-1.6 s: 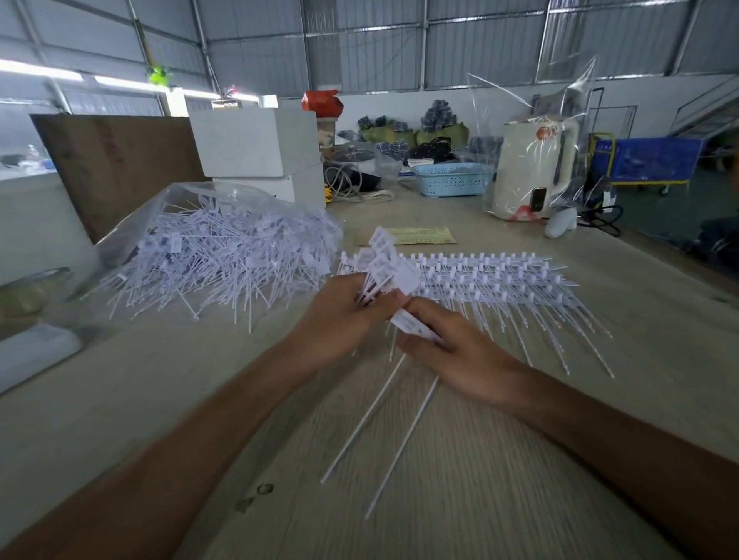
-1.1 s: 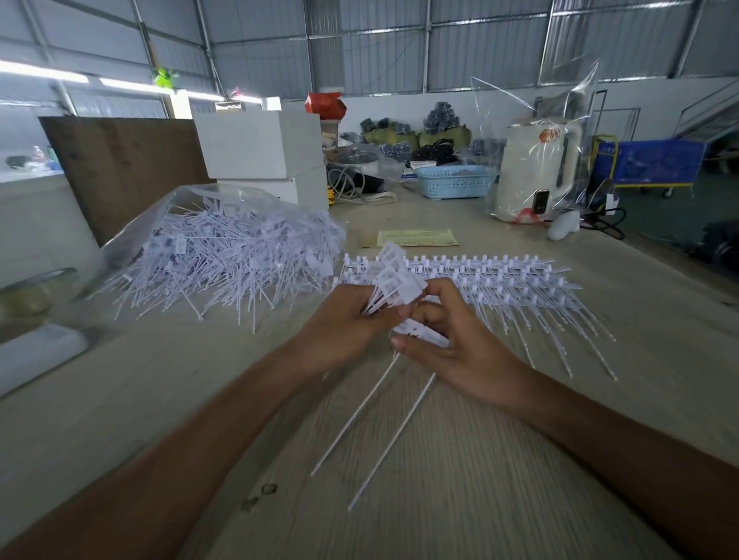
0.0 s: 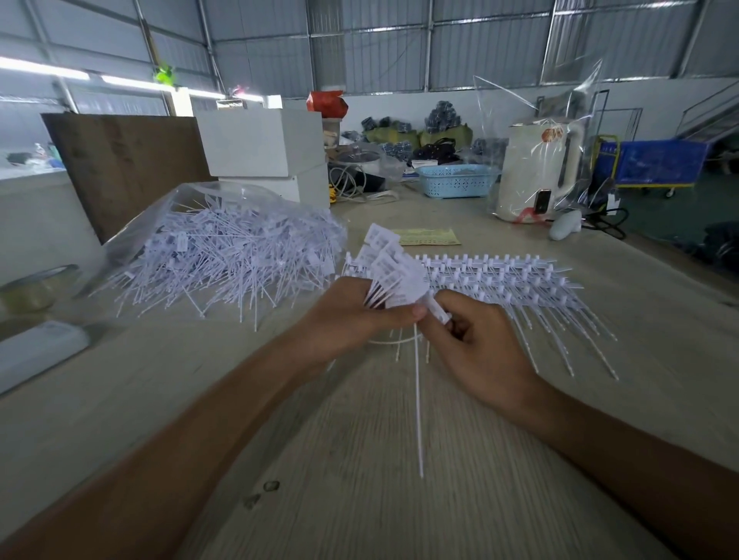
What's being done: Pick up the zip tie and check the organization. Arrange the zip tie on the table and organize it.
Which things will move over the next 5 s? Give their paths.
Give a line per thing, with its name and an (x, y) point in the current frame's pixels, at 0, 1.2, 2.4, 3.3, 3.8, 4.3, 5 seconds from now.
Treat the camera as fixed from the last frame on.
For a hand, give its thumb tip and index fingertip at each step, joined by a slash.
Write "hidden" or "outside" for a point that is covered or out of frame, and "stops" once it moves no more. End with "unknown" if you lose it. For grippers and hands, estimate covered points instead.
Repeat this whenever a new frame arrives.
bunch of white tagged zip ties: (393, 281) (417, 311) (407, 316) (202, 334) (183, 267) hidden hidden
left hand: (425, 309)/(422, 327) (376, 306)/(402, 288) (397, 329)/(389, 335) (215, 270)/(222, 286) (173, 250)/(174, 234) (196, 222)/(186, 224) (193, 230)/(177, 238)
right hand: (419, 307)/(442, 336) (423, 336)/(420, 355) (410, 312)/(403, 269) (374, 345)/(364, 316) (215, 360)/(205, 360) (223, 366)/(217, 364) (235, 361)/(238, 364)

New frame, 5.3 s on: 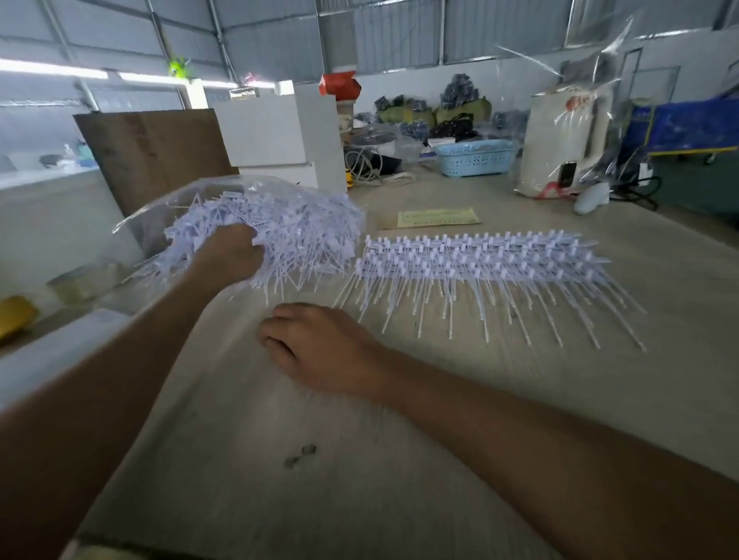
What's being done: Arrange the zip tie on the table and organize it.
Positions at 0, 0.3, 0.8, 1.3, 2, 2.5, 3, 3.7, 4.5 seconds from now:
stack of white zip tie strips: (476, 263) (476, 263) (476, 263) (475, 265) (482, 254) (497, 266) (547, 256) stops
strip of white tagged zip ties: hidden hidden hidden hidden (476, 245) (485, 249) (479, 249) (482, 211) (486, 179)
left hand: (253, 243)/(247, 250) (361, 243)/(360, 247) (367, 283)/(359, 289) (357, 281)/(351, 291) (351, 264)/(358, 272) (368, 245)/(365, 257) (379, 237)/(374, 238) (368, 212)/(366, 195) (362, 195)/(363, 174)
right hand: (270, 335)/(269, 337) (385, 291)/(379, 288) (605, 288)/(617, 294) (615, 284)/(625, 293) (646, 232)/(633, 231) (651, 220)/(646, 242) (592, 238)/(592, 245) (623, 203)/(621, 183) (608, 159)/(603, 161)

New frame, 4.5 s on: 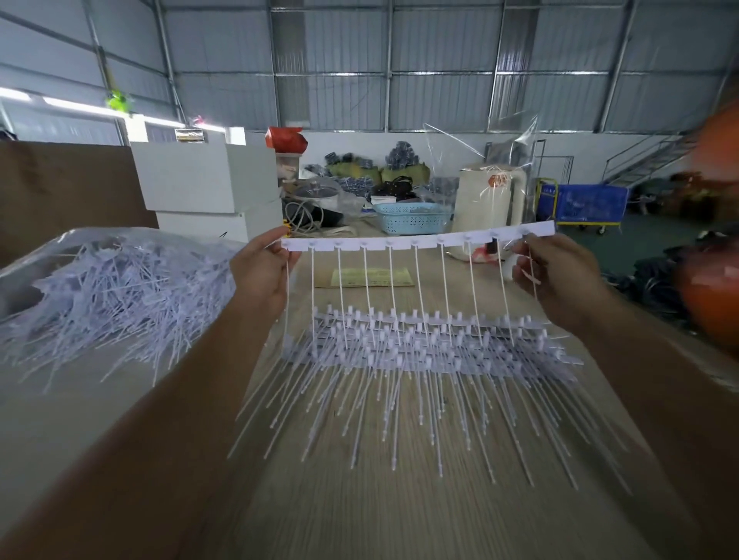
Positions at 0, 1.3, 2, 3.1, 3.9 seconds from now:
strip of white tagged zip ties: (416, 248) (426, 350) (427, 427) (414, 423) (433, 430)
left hand: (288, 256)/(289, 233) (358, 306)/(357, 303) (368, 350)/(373, 366) (371, 348)/(378, 390) (373, 342)/(375, 409)
right hand: (526, 239)/(522, 240) (396, 299)/(393, 306) (392, 377)/(405, 389) (387, 365)/(394, 376) (404, 373)/(387, 376)

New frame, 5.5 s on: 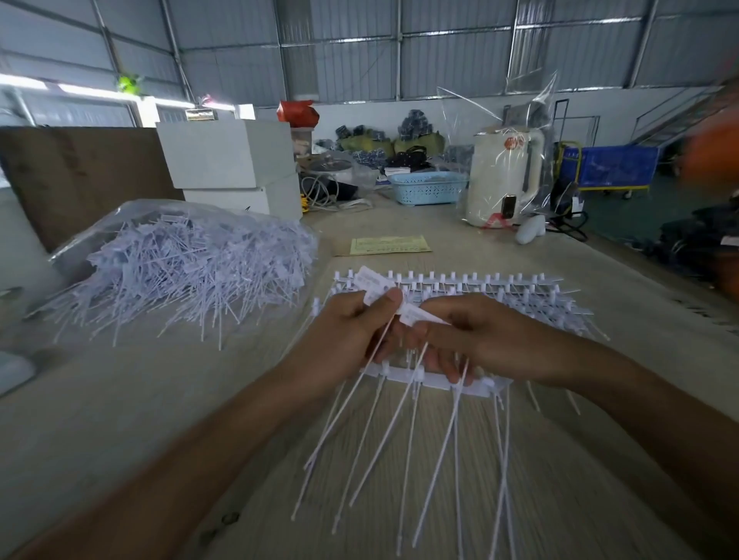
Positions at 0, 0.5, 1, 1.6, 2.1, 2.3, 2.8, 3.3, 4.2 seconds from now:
strip of white tagged zip ties: (433, 364) (417, 358) (445, 360) (426, 353) (414, 345) (413, 347) (415, 344) (420, 354) (415, 339)
left hand: (397, 288)/(394, 341) (395, 301)/(373, 343) (402, 309)/(393, 344) (418, 293)/(427, 340) (400, 291)/(413, 332) (398, 297)/(406, 340) (416, 314)/(418, 331) (397, 329)/(396, 352) (392, 294)/(395, 346)
right hand: (411, 326)/(415, 351) (407, 336)/(432, 353) (435, 332)/(425, 345) (407, 329)/(401, 296) (404, 329)/(410, 353) (397, 331)/(410, 356) (408, 322)/(419, 344) (411, 349)/(410, 366) (404, 333)/(412, 311)

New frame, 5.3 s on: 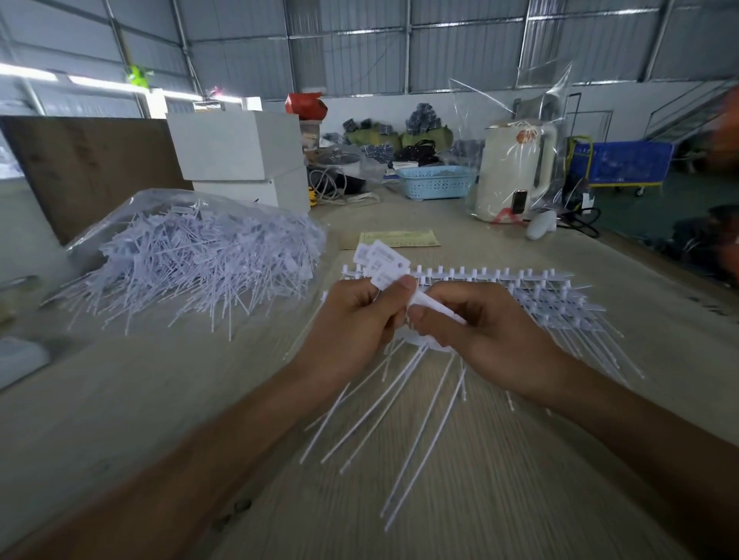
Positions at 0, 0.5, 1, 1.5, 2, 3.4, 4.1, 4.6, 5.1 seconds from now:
strip of white tagged zip ties: (416, 318) (417, 320) (433, 356) (448, 310) (412, 319) (404, 316) (409, 315) (405, 308) (398, 308)
left hand: (408, 274)/(393, 328) (411, 281)/(396, 329) (385, 261)/(366, 311) (390, 245)/(386, 297) (415, 270)/(407, 325) (399, 268)/(355, 306) (380, 254)/(359, 302) (402, 254)/(391, 316) (401, 273)/(373, 313)
right hand: (414, 307)/(415, 329) (417, 312)/(414, 336) (419, 317)/(413, 356) (468, 261)/(431, 264) (416, 312)/(418, 293) (406, 312)/(383, 320) (408, 330)/(390, 325) (403, 317)/(407, 302) (396, 316)/(396, 334)

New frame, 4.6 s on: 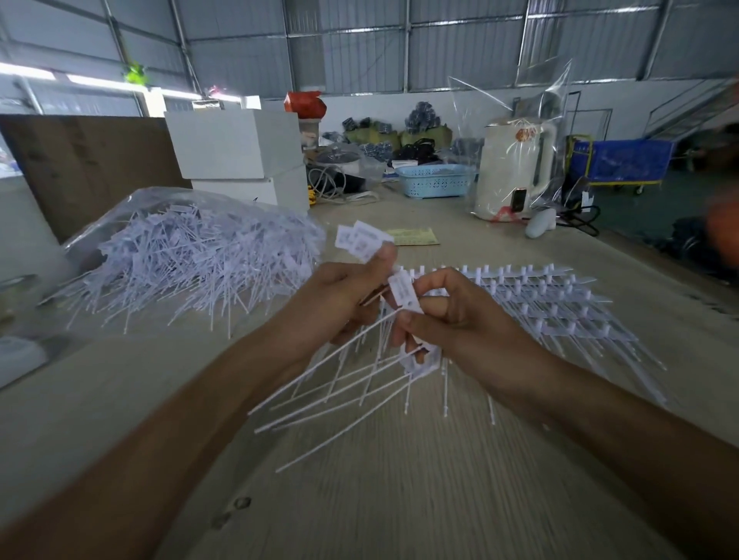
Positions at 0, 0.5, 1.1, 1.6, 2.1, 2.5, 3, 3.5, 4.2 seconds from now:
strip of white tagged zip ties: (404, 306) (398, 306) (390, 323) (397, 320) (393, 313) (388, 312) (383, 313) (396, 306) (400, 304)
left hand: (402, 253)/(391, 315) (400, 271)/(373, 311) (399, 304)/(363, 332) (394, 272)/(372, 319) (403, 280)/(394, 329) (393, 279)/(372, 315) (391, 297)/(381, 327) (393, 273)/(370, 304) (407, 292)/(409, 309)
right hand: (402, 316)/(407, 301) (396, 314)/(395, 332) (394, 352)/(384, 367) (406, 335)/(377, 328) (401, 319)/(410, 307) (385, 336)/(398, 362) (390, 358)/(380, 369) (407, 316)/(389, 329) (396, 329)/(398, 315)

